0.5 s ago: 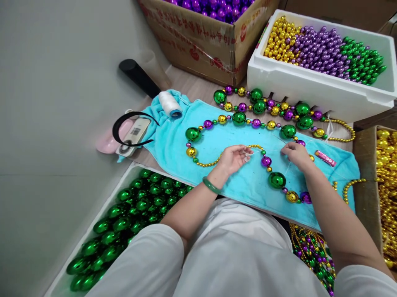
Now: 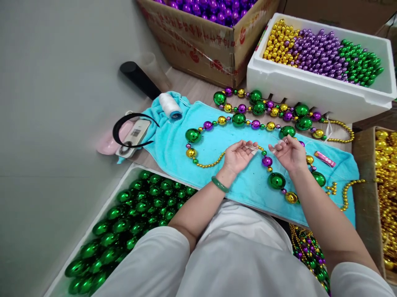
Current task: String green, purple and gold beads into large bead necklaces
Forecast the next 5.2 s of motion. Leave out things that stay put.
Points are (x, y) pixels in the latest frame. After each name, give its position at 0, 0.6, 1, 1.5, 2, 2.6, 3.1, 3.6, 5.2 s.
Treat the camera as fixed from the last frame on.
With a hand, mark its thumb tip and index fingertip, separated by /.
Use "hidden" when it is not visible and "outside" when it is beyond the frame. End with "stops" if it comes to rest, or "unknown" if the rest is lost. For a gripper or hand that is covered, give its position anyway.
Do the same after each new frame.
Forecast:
large green, purple and gold bead necklace: (258, 148) (257, 153) (257, 148) (257, 149) (259, 148) (257, 150) (257, 150) (257, 150) (260, 159)
left hand: (242, 142)/(243, 144) (249, 143)/(247, 148) (242, 148)/(241, 151) (242, 153)/(239, 157) (240, 148)/(238, 152) (240, 133)/(241, 141) (242, 135)/(241, 141) (245, 138)/(242, 145) (263, 155)/(262, 159)
right hand: (287, 136)/(289, 143) (273, 137)/(281, 143) (281, 135)/(286, 144) (288, 129)/(289, 138) (288, 129)/(291, 140) (270, 138)/(277, 143) stops

